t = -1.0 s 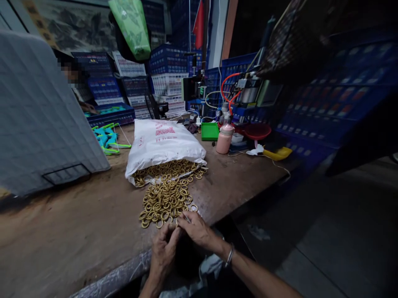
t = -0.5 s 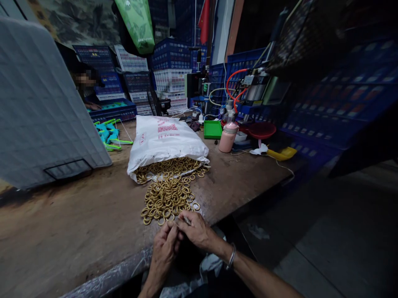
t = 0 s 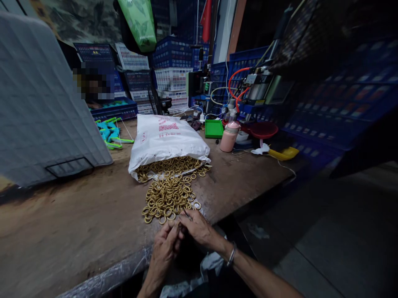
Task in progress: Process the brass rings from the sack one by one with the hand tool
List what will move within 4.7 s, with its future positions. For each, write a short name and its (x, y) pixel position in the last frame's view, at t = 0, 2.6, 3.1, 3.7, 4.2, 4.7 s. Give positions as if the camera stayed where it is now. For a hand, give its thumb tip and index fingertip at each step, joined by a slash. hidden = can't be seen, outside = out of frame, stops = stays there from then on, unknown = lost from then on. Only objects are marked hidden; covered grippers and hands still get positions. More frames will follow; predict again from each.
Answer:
small metal snips: (187, 216) hidden (185, 207) (184, 204) (178, 217) (195, 188)
handful of brass rings: (178, 223) hidden (176, 214) (175, 215) (170, 219) (170, 220)

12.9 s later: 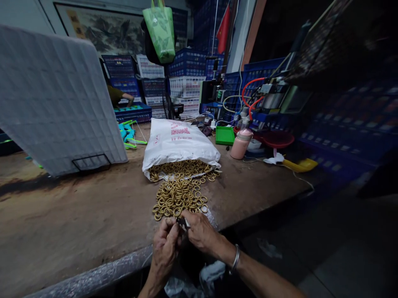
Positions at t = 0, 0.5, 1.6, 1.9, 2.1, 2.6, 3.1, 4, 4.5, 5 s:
small metal snips: (184, 223) (205, 189) (190, 210) (189, 212) (189, 212) (187, 221) (195, 208) (199, 203) (181, 223) (189, 213)
handful of brass rings: (178, 225) (175, 240) (179, 230) (182, 231) (181, 236) (179, 235) (180, 247) hidden hidden (174, 224)
right hand: (193, 228)/(184, 224) (203, 190)/(203, 192) (183, 212)/(185, 215) (182, 211)/(187, 218) (183, 213)/(188, 220) (190, 223)/(187, 226) (201, 212)/(195, 208) (199, 206)/(195, 202) (186, 227)/(181, 219) (181, 213)/(183, 220)

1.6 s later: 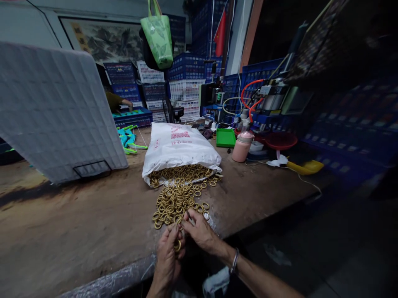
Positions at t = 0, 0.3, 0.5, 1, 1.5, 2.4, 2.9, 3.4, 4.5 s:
small metal snips: (190, 219) (189, 221) (189, 221) (188, 230) (196, 215) (200, 210) (182, 232) (189, 222) (185, 233)
handful of brass rings: (178, 240) (182, 242) (181, 247) (179, 246) (180, 260) hidden hidden (174, 234) (173, 238)
left hand: (178, 226)/(179, 230) (183, 228)/(183, 235) (182, 228)/(183, 238) (180, 229)/(181, 237) (181, 235)/(183, 243) unknown
right hand: (183, 221)/(186, 223) (182, 220)/(187, 227) (183, 222)/(188, 229) (190, 232)/(187, 236) (202, 219)/(196, 216) (200, 214)/(196, 209) (186, 236)/(181, 227) (182, 221)/(184, 228) (189, 238)/(183, 237)

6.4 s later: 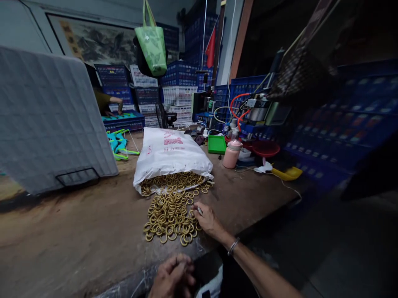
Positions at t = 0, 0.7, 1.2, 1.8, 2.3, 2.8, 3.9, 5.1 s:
small metal snips: (198, 209) (188, 211) (185, 216) (185, 216) (179, 227) (191, 208) (185, 214) (179, 226)
handful of brass rings: hidden (180, 225) (176, 226) (176, 229) (176, 232) (180, 238) (175, 224) (173, 229)
left hand: (190, 261)/(192, 265) (178, 219)/(180, 227) (176, 221)/(178, 229) (174, 225)/(175, 233) (174, 223)/(174, 230) (177, 227)/(177, 234) (177, 221)/(177, 221) (173, 225)/(173, 231)
right hand: (194, 210)/(192, 211) (181, 214)/(182, 222) (176, 218)/(179, 222) (175, 217)/(177, 223) (187, 231)/(179, 229) (197, 215)/(190, 212) (177, 220)/(179, 219) (185, 231)/(179, 231)

